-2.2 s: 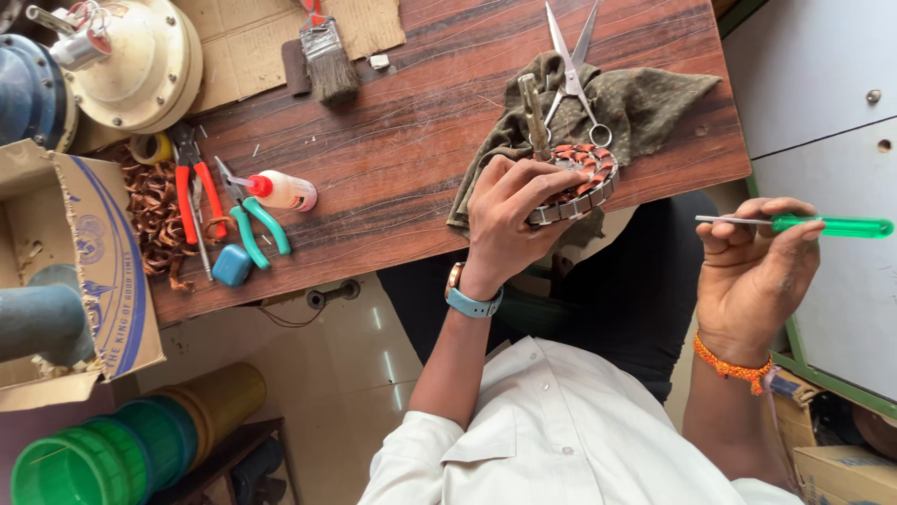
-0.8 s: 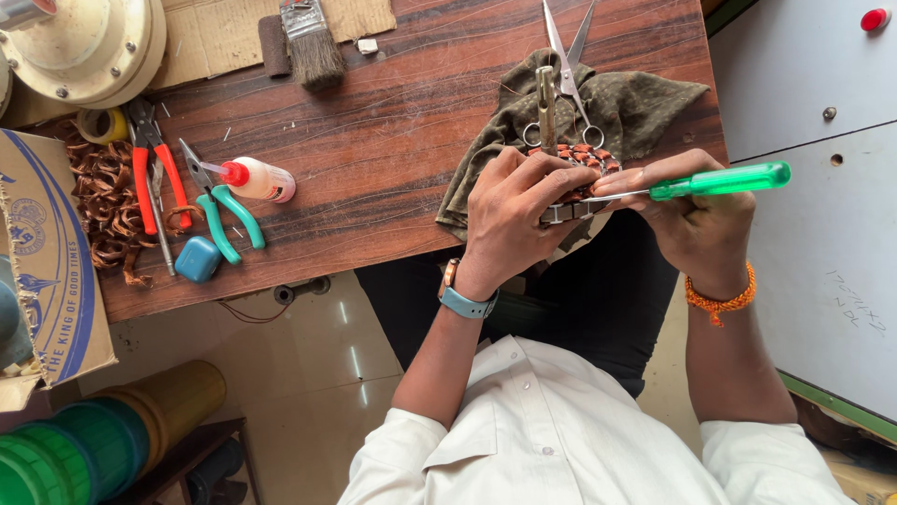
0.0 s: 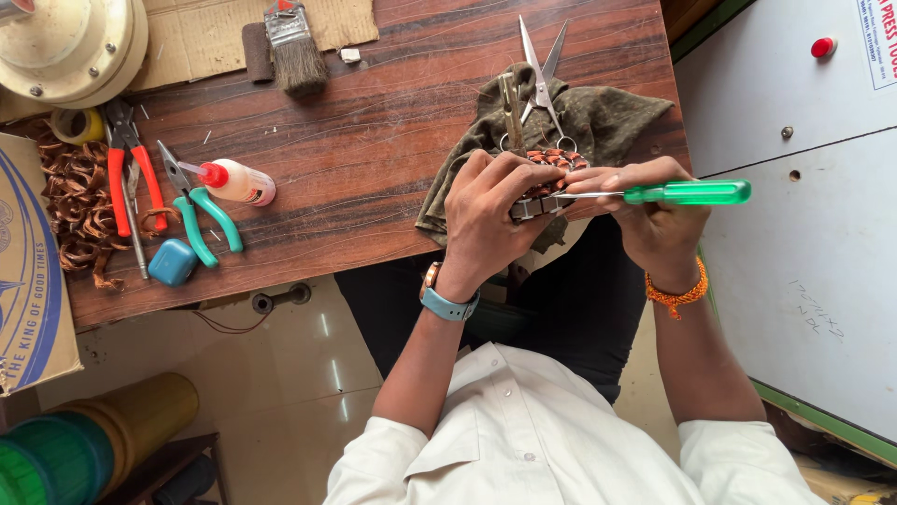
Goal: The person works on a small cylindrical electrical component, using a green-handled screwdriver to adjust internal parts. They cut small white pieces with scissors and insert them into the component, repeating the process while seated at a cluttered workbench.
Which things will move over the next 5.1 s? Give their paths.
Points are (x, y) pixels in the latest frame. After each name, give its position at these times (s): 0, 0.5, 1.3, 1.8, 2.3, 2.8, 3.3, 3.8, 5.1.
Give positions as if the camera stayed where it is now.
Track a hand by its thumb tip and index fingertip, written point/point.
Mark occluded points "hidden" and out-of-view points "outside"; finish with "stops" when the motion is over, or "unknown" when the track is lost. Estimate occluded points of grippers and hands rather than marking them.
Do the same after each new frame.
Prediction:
green-handled screwdriver: (659, 194) (650, 190) (662, 190) (652, 182) (636, 231) (693, 198) (637, 205) (642, 171) (636, 159)
copper-wound stator with shaft: (541, 184) (544, 185) (544, 182) (544, 182) (548, 184) (542, 183) (534, 188) (529, 179) (525, 166)
left hand: (557, 211)/(558, 170) (560, 214)/(562, 174) (559, 209)/(561, 171) (563, 210)/(562, 174) (571, 211)/(566, 177) (558, 207)/(555, 174) (548, 217)/(547, 181) (547, 203)/(546, 158) (550, 185)/(548, 139)
right hand: (618, 195)/(623, 177) (609, 197)/(606, 178) (617, 196)/(624, 180) (603, 191)/(607, 175) (583, 213)/(591, 209) (640, 197)/(646, 186) (578, 210)/(582, 197) (576, 176)/(584, 164) (580, 165)/(584, 152)

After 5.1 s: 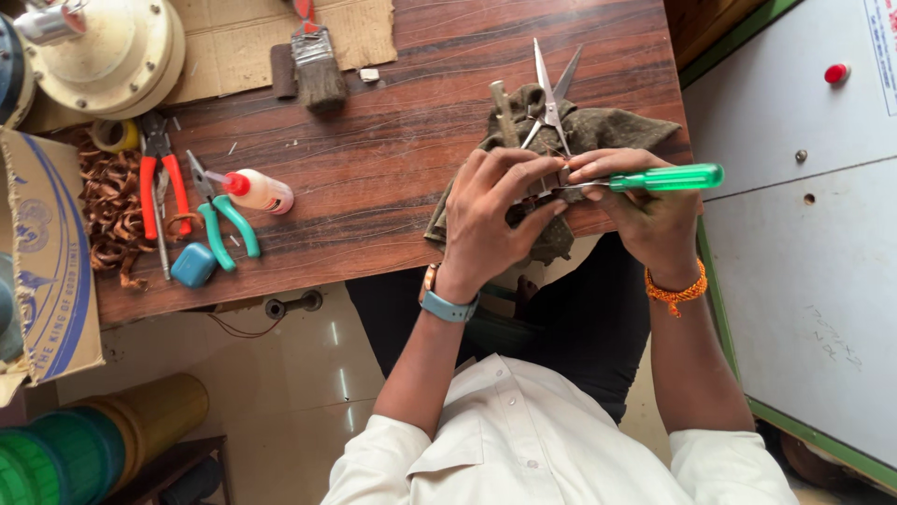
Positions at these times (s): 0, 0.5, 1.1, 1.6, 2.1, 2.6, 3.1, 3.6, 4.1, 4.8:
green-handled screwdriver: (642, 180) (622, 209) (624, 196) (626, 194) (635, 193) (627, 191) (624, 222) (665, 219) (679, 238) (689, 235)
copper-wound stator with shaft: (533, 184) (527, 181) (511, 182) (521, 179) (530, 183) (536, 178) (549, 179) (553, 191) (548, 210) (576, 204)
left hand: (557, 202)/(555, 158) (554, 193)/(555, 153) (523, 197)/(508, 158) (535, 198)/(523, 157) (545, 204)/(537, 161) (554, 200)/(549, 155) (555, 201)/(556, 160) (557, 225)/(562, 182) (544, 264)/(558, 208) (601, 233)/(607, 141)
right hand: (587, 184)/(591, 171) (571, 194)/(577, 186) (565, 194)/(568, 179) (569, 191)/(576, 179) (579, 200)/(581, 184) (578, 191)/(583, 182) (574, 202)/(585, 194) (608, 214)/(613, 205) (632, 225)/(634, 218) (636, 215)/(642, 209)

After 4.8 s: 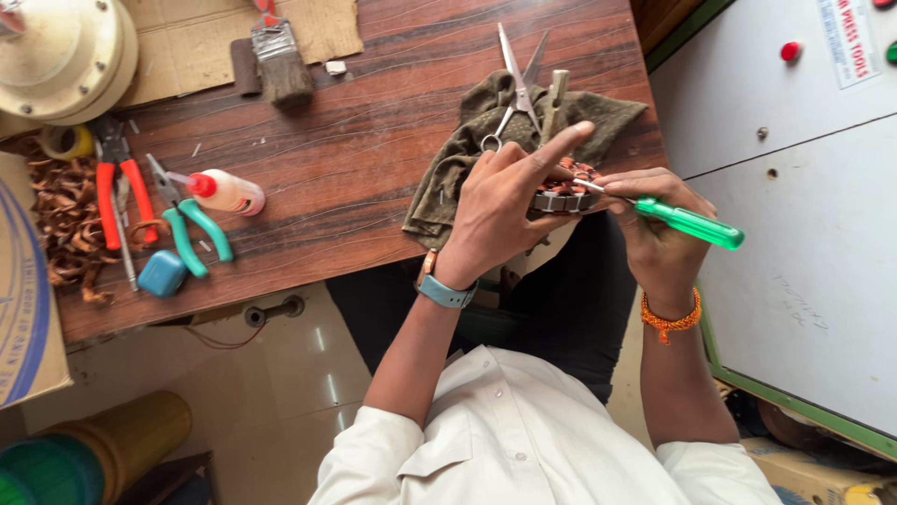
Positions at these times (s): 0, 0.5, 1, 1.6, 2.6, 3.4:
green-handled screwdriver: (663, 212) (671, 214) (650, 151) (636, 142) (583, 88) (583, 88)
copper-wound stator with shaft: (552, 188) (561, 187) (563, 189) (557, 187) (521, 200) (530, 224)
left hand: (578, 216)/(579, 122) (588, 218)/(586, 154) (588, 224)/(584, 181) (591, 218)/(578, 179) (527, 242)/(529, 210) (516, 66)/(486, 46)
right hand: (611, 195)/(617, 189) (616, 198)/(622, 190) (606, 172)/(610, 167) (584, 176)/(594, 163) (513, 139)/(505, 123) (540, 213)/(546, 195)

